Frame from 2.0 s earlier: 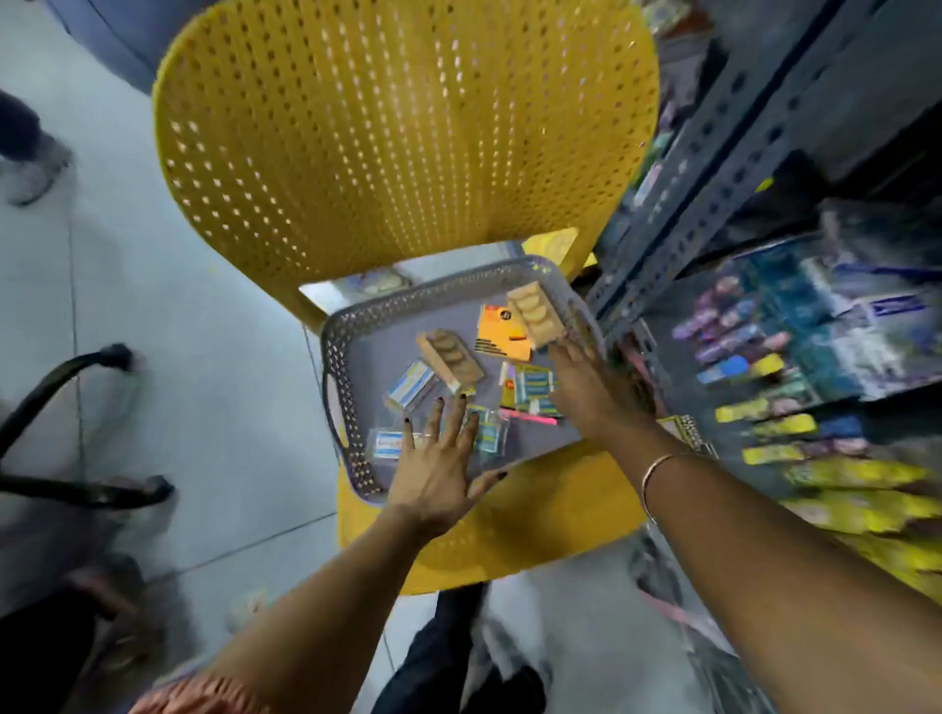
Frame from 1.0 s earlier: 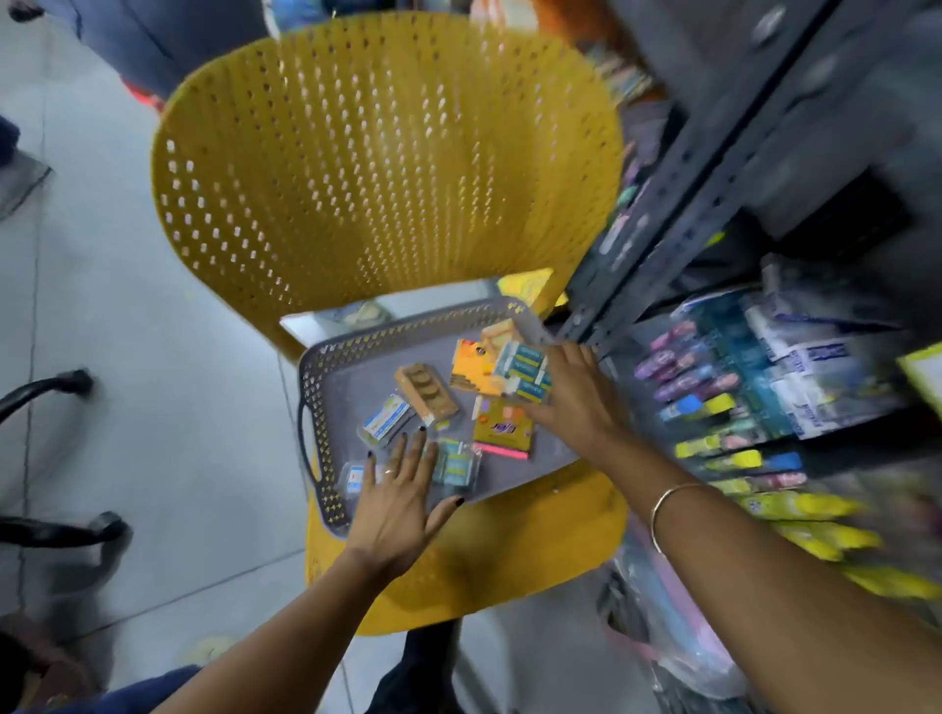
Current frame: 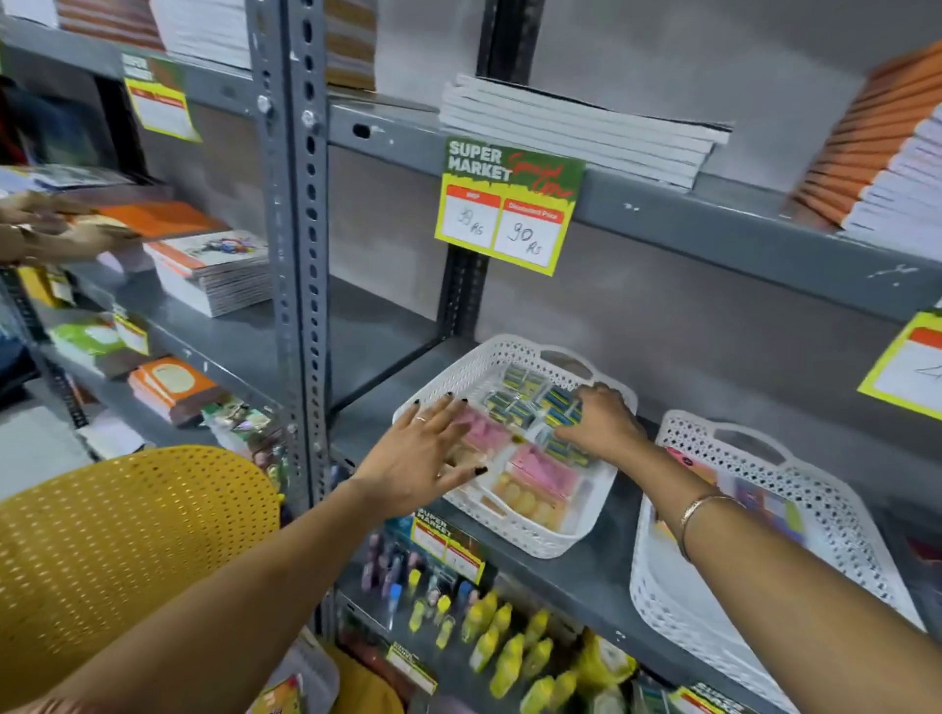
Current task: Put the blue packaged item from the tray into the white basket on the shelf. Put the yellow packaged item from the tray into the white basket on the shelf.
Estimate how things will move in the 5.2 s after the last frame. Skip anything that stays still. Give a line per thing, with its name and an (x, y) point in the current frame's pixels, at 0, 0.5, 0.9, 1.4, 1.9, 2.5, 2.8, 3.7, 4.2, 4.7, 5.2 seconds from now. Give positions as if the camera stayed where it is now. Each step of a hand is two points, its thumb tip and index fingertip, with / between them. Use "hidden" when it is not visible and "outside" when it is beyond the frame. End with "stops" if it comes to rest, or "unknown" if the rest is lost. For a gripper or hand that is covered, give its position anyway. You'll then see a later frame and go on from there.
blue-green striped packet: (561, 406) (566, 431) (559, 437) (570, 441) stops
yellow sticky-note pack with pink edge: (280, 698) (280, 698) (280, 698) (280, 698) (280, 698) outside (271, 713) (262, 500) (667, 428) (719, 584) (699, 587)
left hand: (483, 466)/(474, 411) (488, 471)/(477, 443) (488, 471)/(475, 455) (460, 469)/(447, 408) (232, 704)/(197, 687) outside outside (261, 654)/(236, 601) (622, 559)/(576, 515) (747, 618)/(709, 532) (737, 613)/(701, 536)
right hand: (554, 433)/(572, 401) (572, 452)/(582, 430) (562, 463)/(571, 440) (518, 388)/(516, 373) (259, 594)/(254, 590) outside/(270, 683) outside/(273, 679) (264, 540)/(293, 475) (654, 461)/(673, 442) (715, 623)/(730, 568) (691, 618)/(692, 556)

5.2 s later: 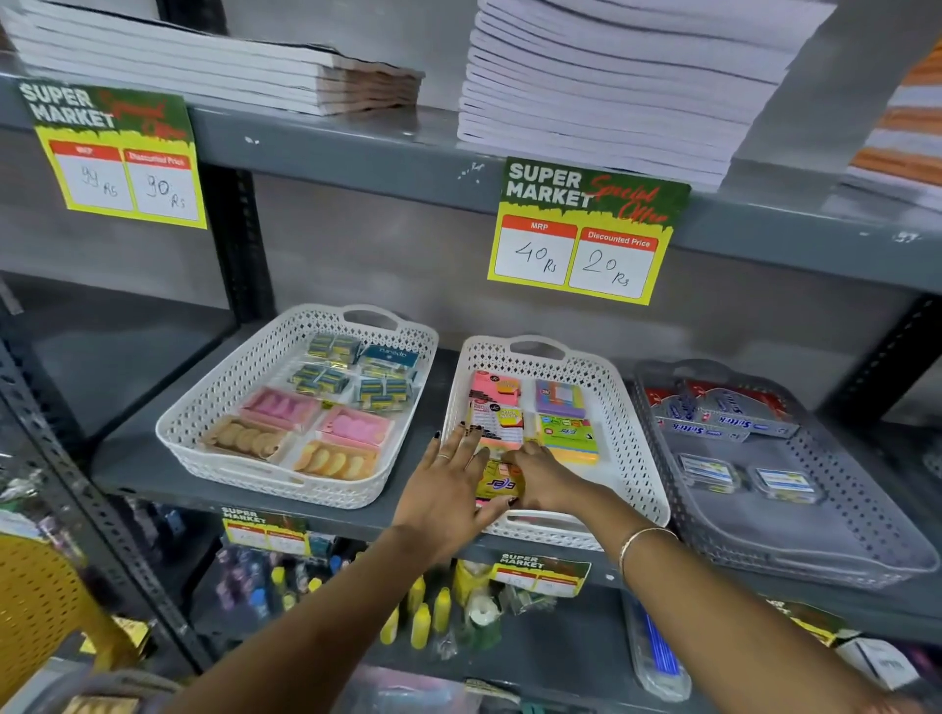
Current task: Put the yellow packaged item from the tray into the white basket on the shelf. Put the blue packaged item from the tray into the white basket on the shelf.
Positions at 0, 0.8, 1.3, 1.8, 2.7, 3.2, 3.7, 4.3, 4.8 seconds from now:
yellow sticky-note pack with pink edge: (497, 478) (479, 482) stops
blue-green striped packet: outside outside outside outside outside outside (318, 356) (302, 369) (303, 377)
left hand: (512, 488)/(488, 437) (371, 522)/(364, 489) outside outside outside outside (265, 429)/(248, 401) (267, 431)/(262, 395) (266, 430)/(265, 397)
right hand: (500, 506)/(499, 456) (405, 390)/(392, 375) (96, 707)/(87, 700) outside outside (22, 484)/(42, 436) (334, 380)/(353, 365) (319, 382)/(327, 366) (318, 372)/(328, 356)

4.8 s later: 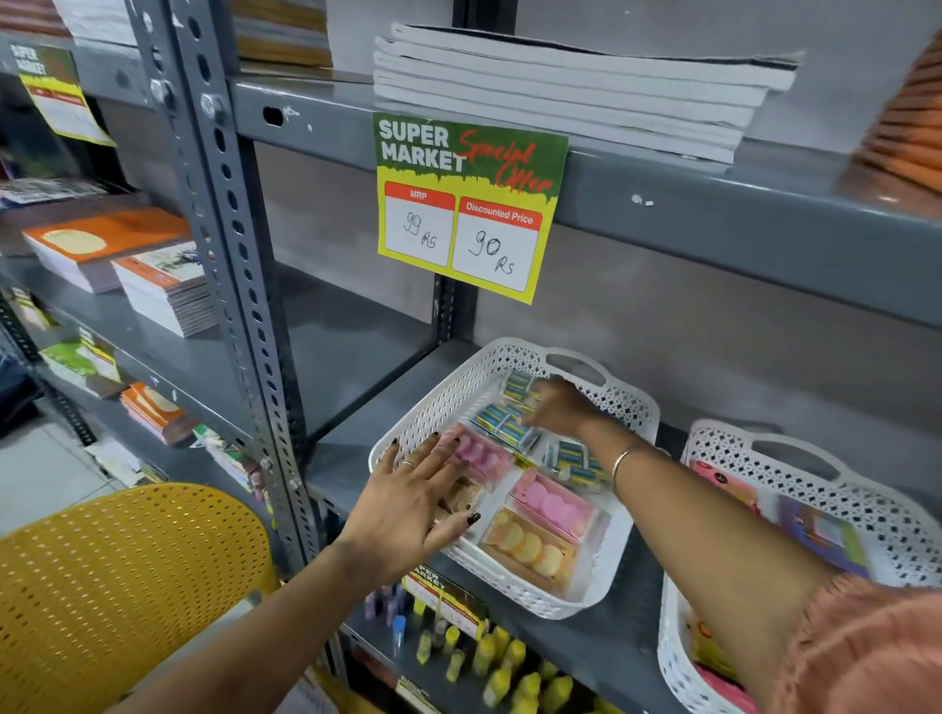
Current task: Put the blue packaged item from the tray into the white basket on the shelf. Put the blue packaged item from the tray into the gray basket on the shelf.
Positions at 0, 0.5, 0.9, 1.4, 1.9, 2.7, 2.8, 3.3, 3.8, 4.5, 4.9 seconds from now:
clear box with blue and white label: outside outside outside outside outside outside outside outside (240, 587) outside outside
left hand: (478, 504)/(471, 450) (479, 507)/(470, 453) (477, 511)/(468, 450) (472, 512)/(468, 446) (432, 522)/(419, 454) outside outside outside (156, 695)/(144, 632) outside/(812, 586) outside
right hand: (516, 423)/(527, 405) (573, 484)/(582, 459) (572, 486)/(580, 461) (564, 488)/(575, 453) (465, 388)/(467, 383) outside outside outside (273, 605)/(275, 563) outside outside

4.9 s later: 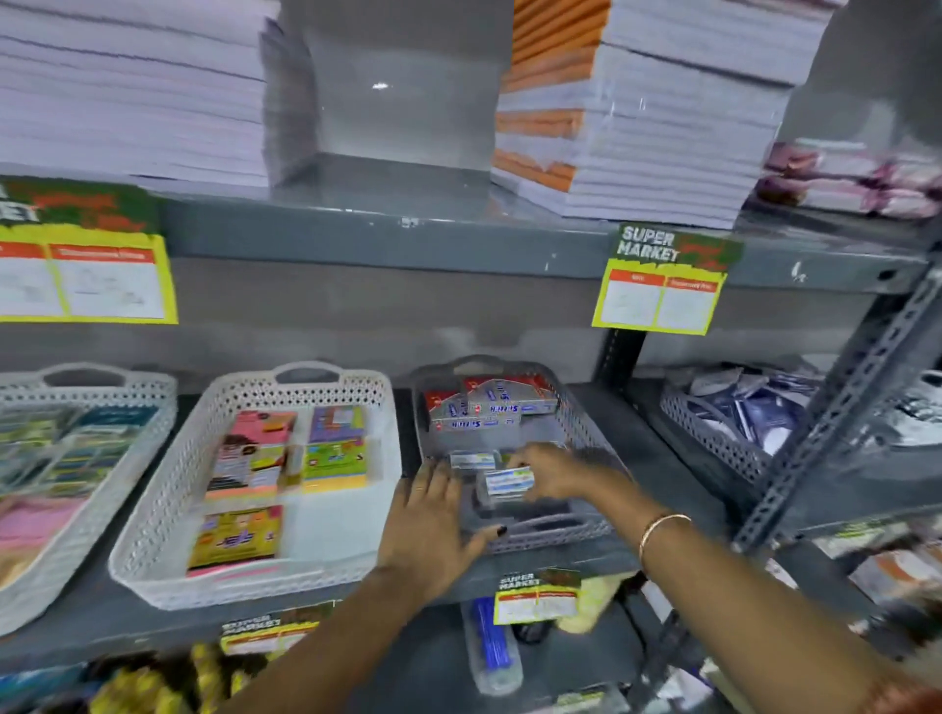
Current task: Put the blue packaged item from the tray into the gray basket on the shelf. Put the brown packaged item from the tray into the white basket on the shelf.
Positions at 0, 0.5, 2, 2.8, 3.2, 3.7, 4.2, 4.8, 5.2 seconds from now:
clear box with blue and white label: (506, 483) (496, 502) (489, 505) hidden hidden hidden hidden hidden hidden
left hand: (498, 515)/(462, 453) (491, 516)/(464, 470) (450, 491)/(416, 436) outside outside outside outside outside outside
right hand: (523, 498)/(511, 468) (515, 518)/(502, 492) (478, 478)/(469, 447) outside outside outside outside outside outside

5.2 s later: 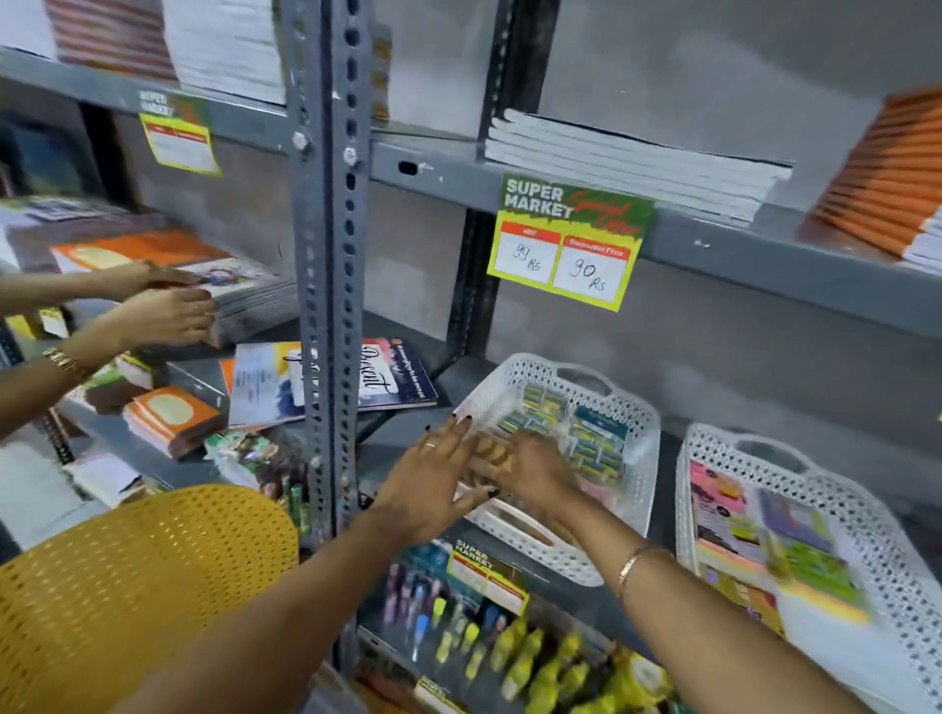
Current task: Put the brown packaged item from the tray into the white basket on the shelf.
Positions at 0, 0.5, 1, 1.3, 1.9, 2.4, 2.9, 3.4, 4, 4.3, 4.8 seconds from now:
brown biscuit-pattern pack: (492, 453) (480, 462) (478, 469) (491, 473) stops
light brown biscuit-pattern pack: (281, 687) (281, 687) (281, 687) (281, 687) (281, 687) (266, 678) (262, 686) (241, 622) (476, 398) (571, 485) (563, 515)
left hand: (497, 490)/(477, 424) (440, 478)/(418, 437) (434, 496)/(415, 442) (433, 502)/(413, 449) (374, 525)/(369, 487) outside outside outside (430, 482)/(409, 441) (508, 485)/(489, 428) (514, 484)/(499, 460)
right hand: (471, 469)/(492, 452) (485, 486)/(498, 444) (480, 493)/(490, 445) (487, 458)/(490, 432) (301, 702)/(302, 680) outside/(277, 696) outside/(279, 675) (254, 647)/(259, 606) (490, 430)/(500, 393) (574, 510)/(582, 474) (556, 537)/(559, 485)

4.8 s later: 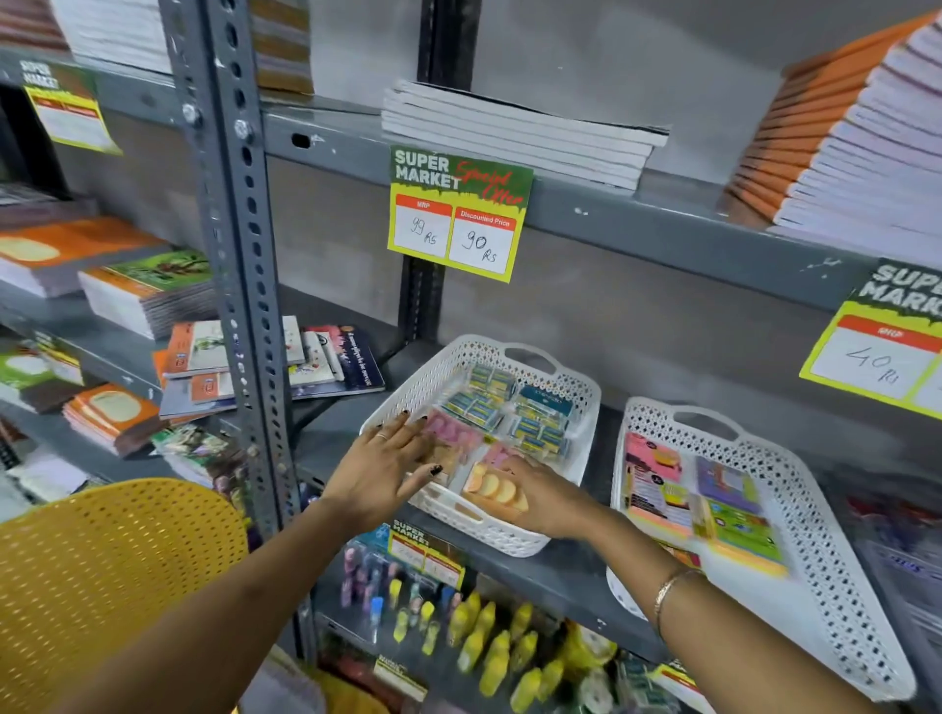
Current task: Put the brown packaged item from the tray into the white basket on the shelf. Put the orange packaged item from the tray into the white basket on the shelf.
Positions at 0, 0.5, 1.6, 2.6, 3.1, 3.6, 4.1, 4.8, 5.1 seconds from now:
orange sticky-note pack: hidden hidden outside (211, 685) (264, 480) (661, 448) (740, 592) stops
left hand: (440, 460)/(435, 439) (437, 463)/(437, 431) outside outside (177, 588)/(167, 554) (615, 516)/(573, 468) (745, 597)/(696, 517) (743, 616)/(685, 552) (744, 616)/(686, 550)
right hand: (489, 511)/(496, 461) (490, 509)/(493, 460) outside/(201, 710) outside/(218, 653) (256, 530)/(278, 466) (676, 506)/(690, 449) (779, 642)/(758, 556) stops

